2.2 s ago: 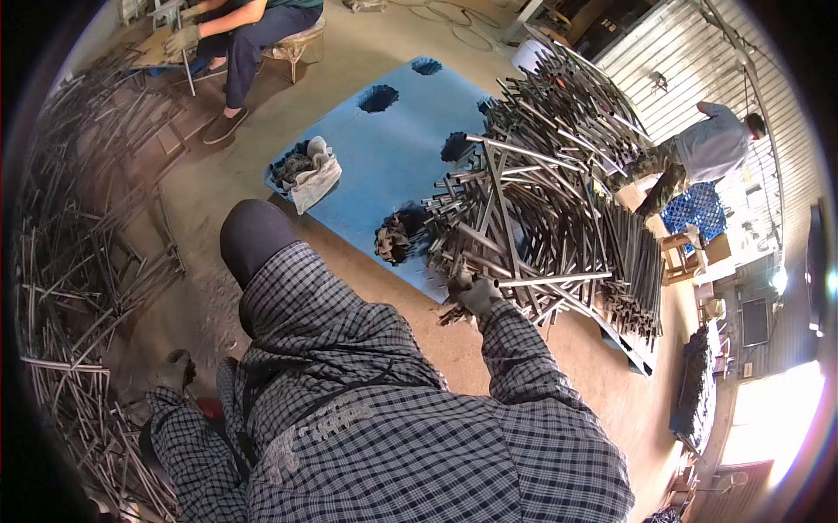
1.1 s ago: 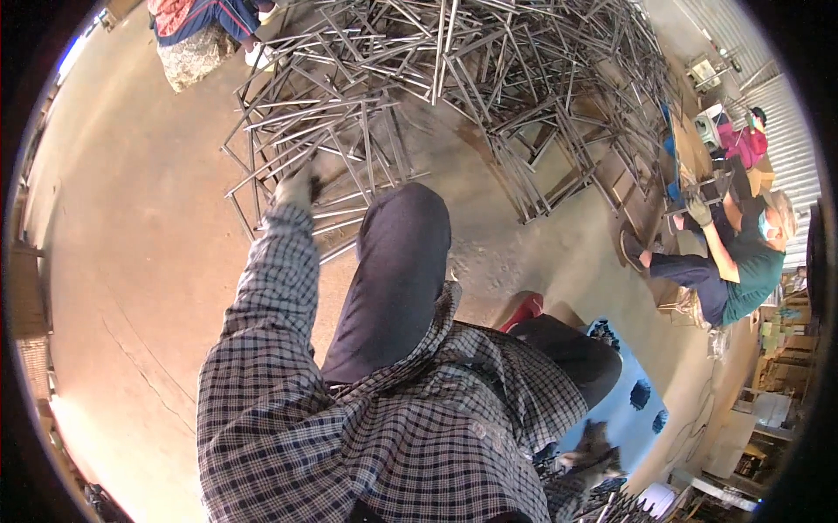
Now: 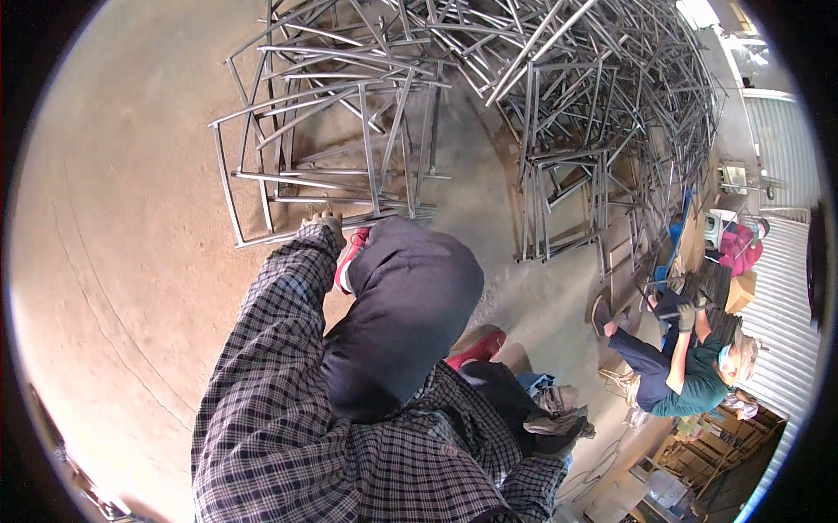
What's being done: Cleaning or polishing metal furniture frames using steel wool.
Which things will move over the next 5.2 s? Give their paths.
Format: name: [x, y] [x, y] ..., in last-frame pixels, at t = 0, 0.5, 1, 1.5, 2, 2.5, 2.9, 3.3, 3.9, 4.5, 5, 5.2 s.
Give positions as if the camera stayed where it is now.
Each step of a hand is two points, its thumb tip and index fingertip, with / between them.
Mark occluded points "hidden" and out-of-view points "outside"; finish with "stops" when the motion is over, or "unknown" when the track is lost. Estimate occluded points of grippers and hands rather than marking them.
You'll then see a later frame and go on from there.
rectangular metal tube frame: [296, 167] [288, 180] [292, 181] [294, 199] [308, 142] [632, 301] [576, 347] [547, 307] [558, 308] [587, 305] [585, 293] [580, 282]
dirty grey-brown rag: [558, 413] [559, 408] [550, 414] [553, 413] [568, 399] [584, 377] [590, 382] [605, 371] [594, 363] [587, 363] [586, 355] [583, 345]
left hand: [339, 241]/[335, 217] [332, 237]/[328, 232] [340, 264]/[334, 239] [338, 276]/[332, 266] [252, 185]/[254, 183] [629, 281]/[623, 264] [591, 307]/[584, 298] [501, 232]/[496, 230] [510, 202]/[506, 197] [550, 261]/[544, 249] [540, 242]/[547, 227] [536, 224]/[545, 215]
right hand: [537, 400]/[554, 387] [533, 401]/[548, 384] [555, 422]/[560, 402] [542, 414]/[553, 395] [591, 422]/[588, 397] [599, 381]/[601, 372] [608, 391]/[606, 372] [610, 364]/[615, 356] [592, 361]/[602, 354] [601, 366]/[602, 358] [590, 349]/[592, 347] [582, 342]/[581, 340]

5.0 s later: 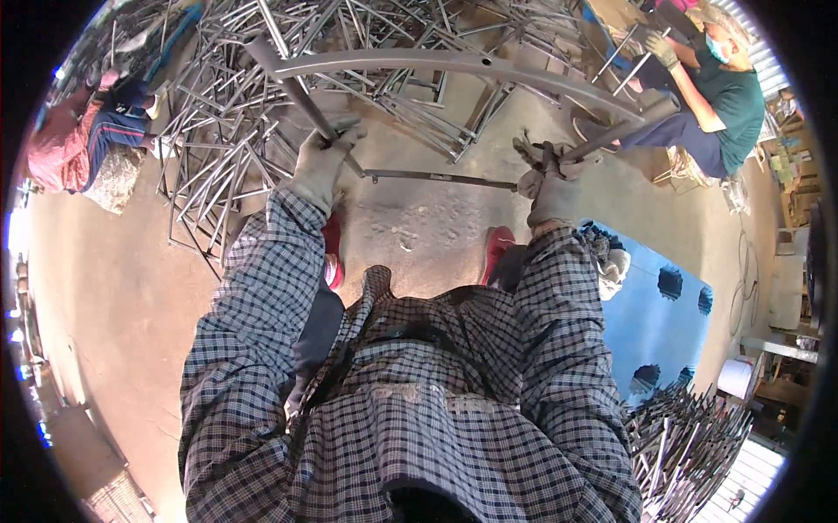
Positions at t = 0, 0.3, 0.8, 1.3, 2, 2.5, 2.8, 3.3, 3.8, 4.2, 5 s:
rectangular metal tube frame: [448, 120] [433, 119] [414, 125] [414, 118] [432, 120] [438, 101] [431, 96] [444, 111] [408, 107] [416, 100] [439, 108]
dirty grey-brown rag: [542, 163] [537, 159] [525, 149] [646, 296] hidden hidden hidden hidden hidden hidden hidden
left hand: [355, 138]/[352, 123] [327, 134]/[329, 122] [326, 156]/[319, 141] [317, 122]/[318, 137] [322, 129]/[325, 133] [345, 129]/[345, 125] [336, 120]/[327, 117] [352, 136]/[346, 125] [335, 119]/[326, 112] [333, 124]/[325, 116] [342, 136]/[334, 129]
right hand: [536, 154]/[540, 151] [530, 157]/[532, 157] [527, 152]/[524, 147] [630, 284]/[648, 290] [539, 192]/[547, 167] [543, 144]/[536, 145] [516, 150]/[515, 145] [540, 146]/[531, 151] [525, 146]/[516, 144] [527, 151]/[522, 146] [537, 147]/[531, 144]

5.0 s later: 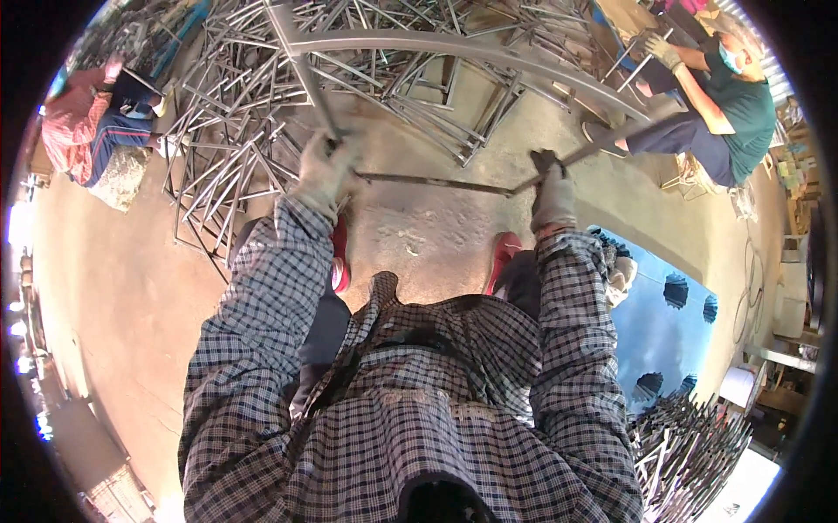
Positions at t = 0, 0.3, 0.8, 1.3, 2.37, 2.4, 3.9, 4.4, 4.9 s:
rectangular metal tube frame: [445, 115] [411, 119] [461, 140] [430, 120] [463, 142] [451, 140] [432, 143] [455, 159] [439, 157]
left hand: [347, 143]/[339, 136] [325, 141]/[322, 132] [367, 158]/[362, 148] [347, 141]/[338, 136] [369, 157]/[364, 150] [363, 156]/[358, 150] [342, 154]/[340, 151] [376, 175]/[373, 164] [363, 163]/[362, 162]
right hand: [543, 156]/[537, 151] [521, 155]/[515, 152] [556, 154]/[551, 155] [531, 152]/[526, 146] [557, 156]/[551, 149] [552, 154]/[546, 146] [532, 157]/[525, 154] [558, 153]/[553, 149] [541, 157]/[536, 151]

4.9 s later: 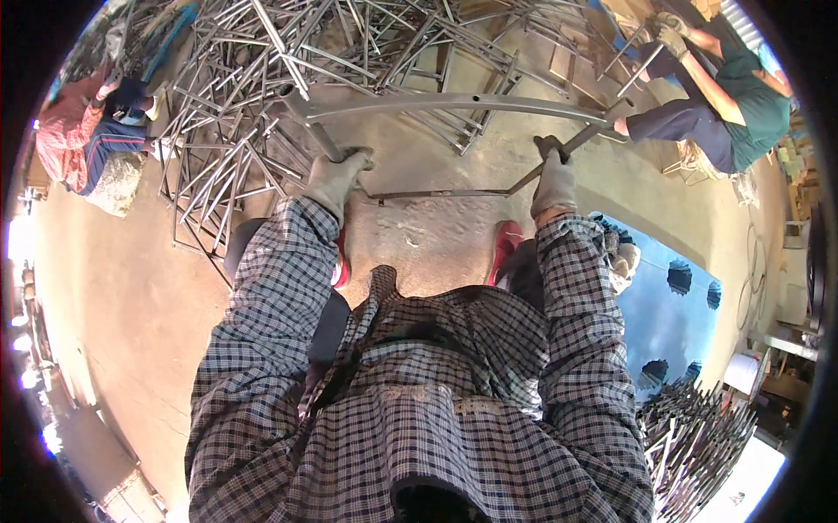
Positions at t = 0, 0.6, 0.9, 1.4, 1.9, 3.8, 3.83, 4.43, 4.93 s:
rectangular metal tube frame: [448, 146] [435, 174] [460, 176] [480, 184] [500, 182] [465, 196] [463, 197] [454, 191] [482, 182]
steel wool ball: [611, 242] [611, 242] [611, 242] [611, 242] [611, 242] [439, 214] [435, 215] [426, 195] [461, 208]
left hand: [370, 152]/[369, 151] [359, 167]/[354, 160] [393, 169]/[387, 163] [425, 169]/[430, 154] [457, 171]/[462, 158] [419, 204]/[429, 175] [416, 203]/[424, 174] [425, 192]/[419, 177] [433, 205]/[438, 192]
right hand: [552, 148]/[547, 142] [499, 182]/[509, 186] [478, 199]/[493, 194] [625, 188]/[627, 175] [609, 257]/[625, 262] [452, 183]/[452, 167] [446, 183]/[446, 167] [429, 213]/[430, 164] [451, 211]/[451, 170]

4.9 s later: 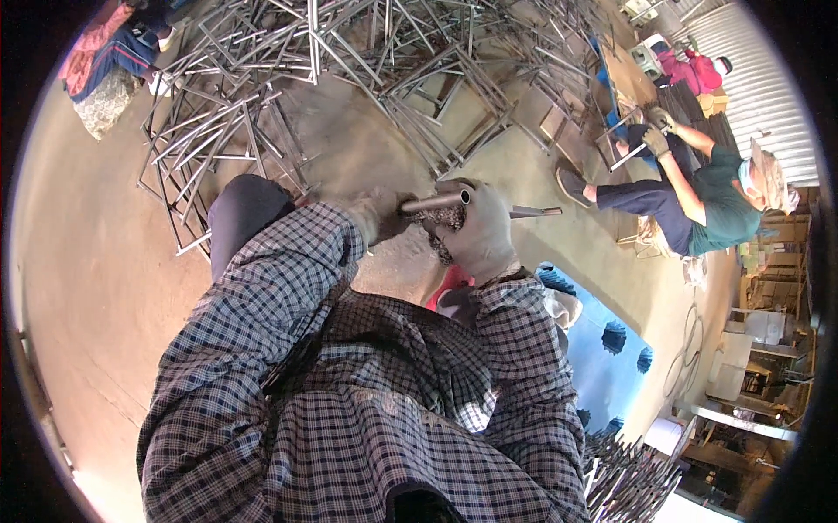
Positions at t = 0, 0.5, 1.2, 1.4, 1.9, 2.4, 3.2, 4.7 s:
rectangular metal tube frame: [458, 209] [453, 223] [440, 232] [454, 236] [442, 239] [442, 237] [447, 237] [421, 179]
steel wool ball: [443, 225] [511, 253] [505, 263] [442, 241] [490, 273] [506, 268] [457, 249] [559, 263]
left hand: [408, 218]/[415, 207] [389, 217]/[395, 200] [371, 208]/[379, 196] [409, 218]/[421, 201] [406, 219]/[413, 207] [381, 209]/[387, 198] [399, 224]/[407, 206] [368, 162]/[366, 158]
right hand: [433, 226]/[445, 188] [496, 250]/[506, 236] [494, 259]/[496, 245] [434, 234]/[448, 204] [472, 265]/[485, 250] [508, 253]/[501, 247] [445, 234]/[459, 217] [537, 247]/[552, 229]

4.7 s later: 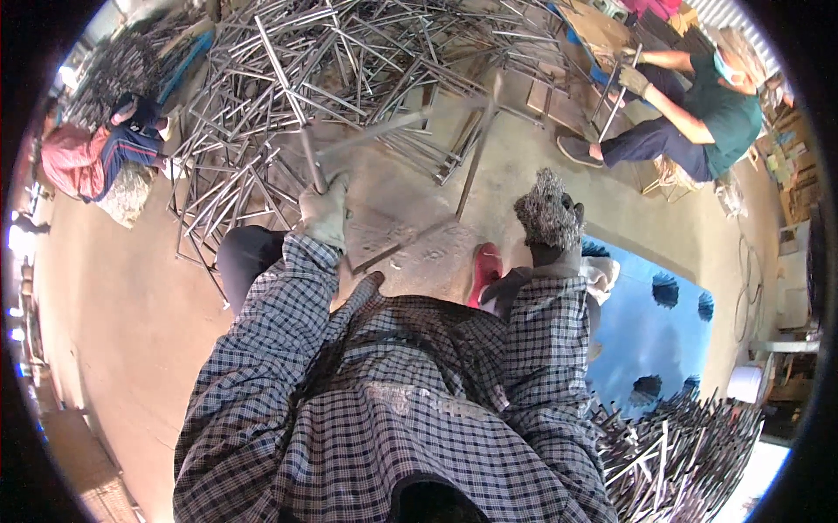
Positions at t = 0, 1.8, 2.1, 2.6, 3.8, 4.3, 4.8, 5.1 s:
rectangular metal tube frame: [399, 180] [388, 119] [384, 114] [405, 130] [366, 131] [348, 136] [365, 196] [406, 204]
steel wool ball: [546, 212] [434, 214] [475, 205] [438, 232] [442, 246] [490, 222] [522, 215] [427, 258]
left hand: [348, 179]/[347, 178] [296, 198]/[383, 228] [255, 197]/[330, 225] [284, 182]/[325, 189] [270, 216]/[306, 242] [276, 244]/[311, 275] [282, 211]/[300, 227] [330, 228]/[350, 229]
right hand: [532, 209]/[540, 187] [452, 197]/[453, 186] [499, 183]/[489, 185] [483, 206]/[469, 197] [446, 228]/[452, 232] [489, 211]/[490, 207] [501, 202]/[495, 201] [459, 226]/[433, 216]

